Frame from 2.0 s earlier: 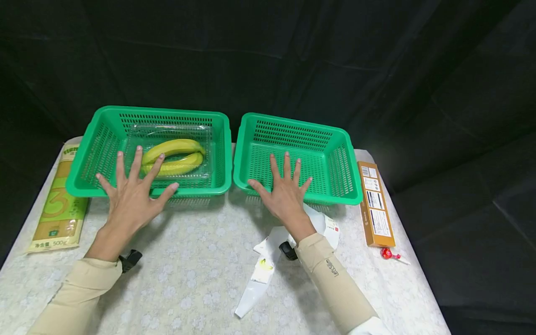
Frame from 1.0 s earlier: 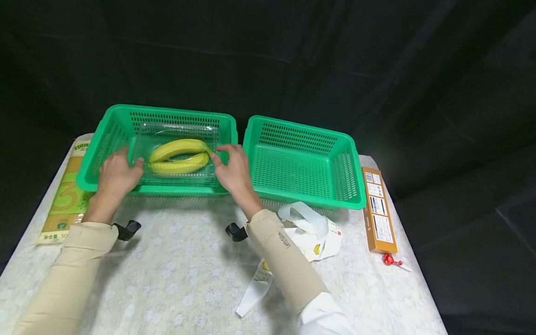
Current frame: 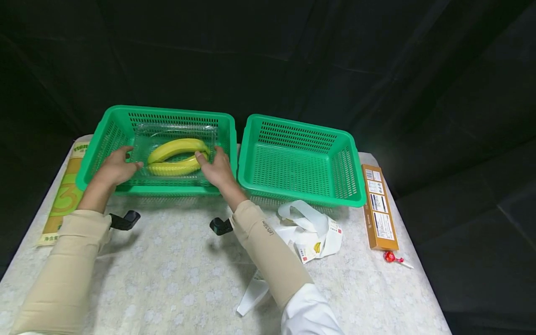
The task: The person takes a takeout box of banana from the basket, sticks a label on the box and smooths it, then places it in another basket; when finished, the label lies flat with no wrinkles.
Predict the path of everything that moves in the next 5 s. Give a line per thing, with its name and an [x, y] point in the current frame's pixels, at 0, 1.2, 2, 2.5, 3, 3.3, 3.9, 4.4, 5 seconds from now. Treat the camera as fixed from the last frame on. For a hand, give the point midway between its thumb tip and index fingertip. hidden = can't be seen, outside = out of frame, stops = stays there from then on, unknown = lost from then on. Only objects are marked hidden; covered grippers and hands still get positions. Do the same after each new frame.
clear plastic box of bananas: [177, 153] [179, 153] [183, 148] [184, 151] [181, 152] [180, 158] [179, 165] [178, 171] [177, 178]
left hand: [152, 154] [153, 150] [151, 140] [151, 148] [146, 148] [145, 152] [143, 164] [141, 174] [140, 185]
right hand: [221, 149] [222, 148] [230, 150] [232, 154] [232, 157] [231, 163] [232, 173] [234, 182] [233, 195]

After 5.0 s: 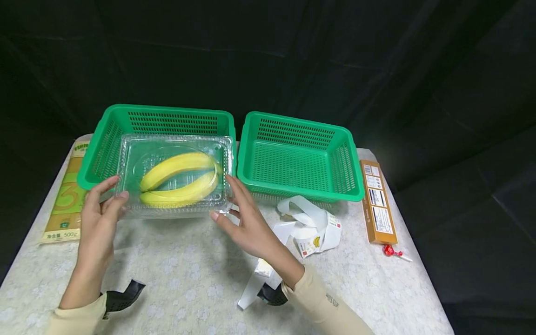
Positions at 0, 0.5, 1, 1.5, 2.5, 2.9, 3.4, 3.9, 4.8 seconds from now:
clear plastic box of bananas: [176, 175] [176, 184] [178, 194] [182, 202] [198, 225] [198, 226] [199, 230] [201, 230] [204, 221]
left hand: [139, 182] [139, 192] [141, 203] [150, 211] [168, 227] [168, 227] [170, 233] [173, 230] [177, 220]
right hand: [231, 191] [233, 198] [238, 207] [245, 218] [253, 235] [253, 236] [256, 238] [258, 235] [260, 226]

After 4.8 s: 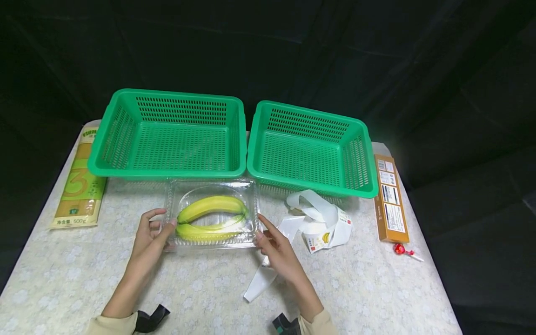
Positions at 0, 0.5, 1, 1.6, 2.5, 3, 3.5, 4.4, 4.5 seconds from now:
right hand: [268, 220] [268, 220] [271, 220] [281, 230] [280, 243] stops

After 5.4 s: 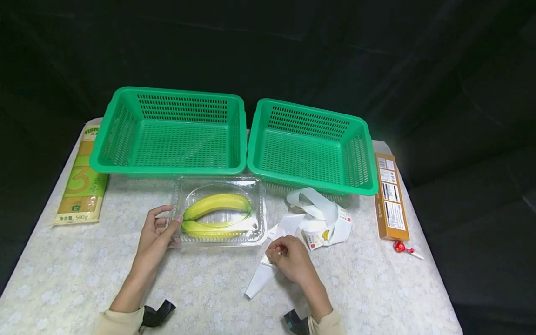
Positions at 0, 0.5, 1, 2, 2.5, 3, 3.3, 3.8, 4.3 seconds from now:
banana label sticker: [271, 254] [272, 254] [275, 251] [268, 258] [262, 235] [244, 222] [234, 208] [230, 208] [228, 209]
right hand: [279, 247] [281, 245] [282, 241] [274, 249] [267, 230] [249, 215] [242, 202] stops

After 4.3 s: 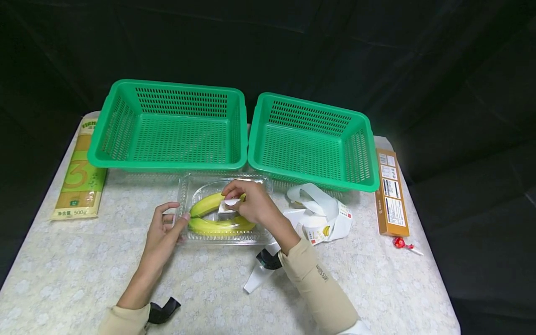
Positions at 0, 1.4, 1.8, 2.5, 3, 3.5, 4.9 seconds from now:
right hand: [239, 200] [239, 188] [240, 190] [240, 204] [246, 197] [244, 202] [282, 214]

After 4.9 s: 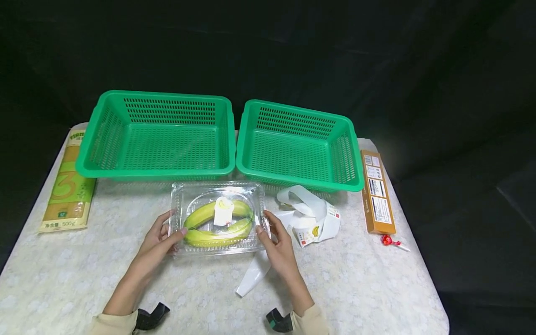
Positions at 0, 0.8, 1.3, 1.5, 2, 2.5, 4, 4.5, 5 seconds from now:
clear plastic box of bananas: [218, 220] [222, 229] [240, 224] [245, 215] [261, 188] [264, 179] [278, 158] [284, 155] [285, 151]
banana label sticker: [224, 211] [225, 231] [243, 232] [251, 222] [266, 185] [268, 173] [283, 149] [287, 145] [289, 139]
left hand: [195, 215] [196, 231] [206, 230] [213, 223] [224, 187] [232, 176] [258, 163] [264, 157] [270, 151]
right hand: [272, 216] [276, 229] [297, 229] [305, 222] [317, 198] [316, 192] [317, 178] [321, 172] [323, 164]

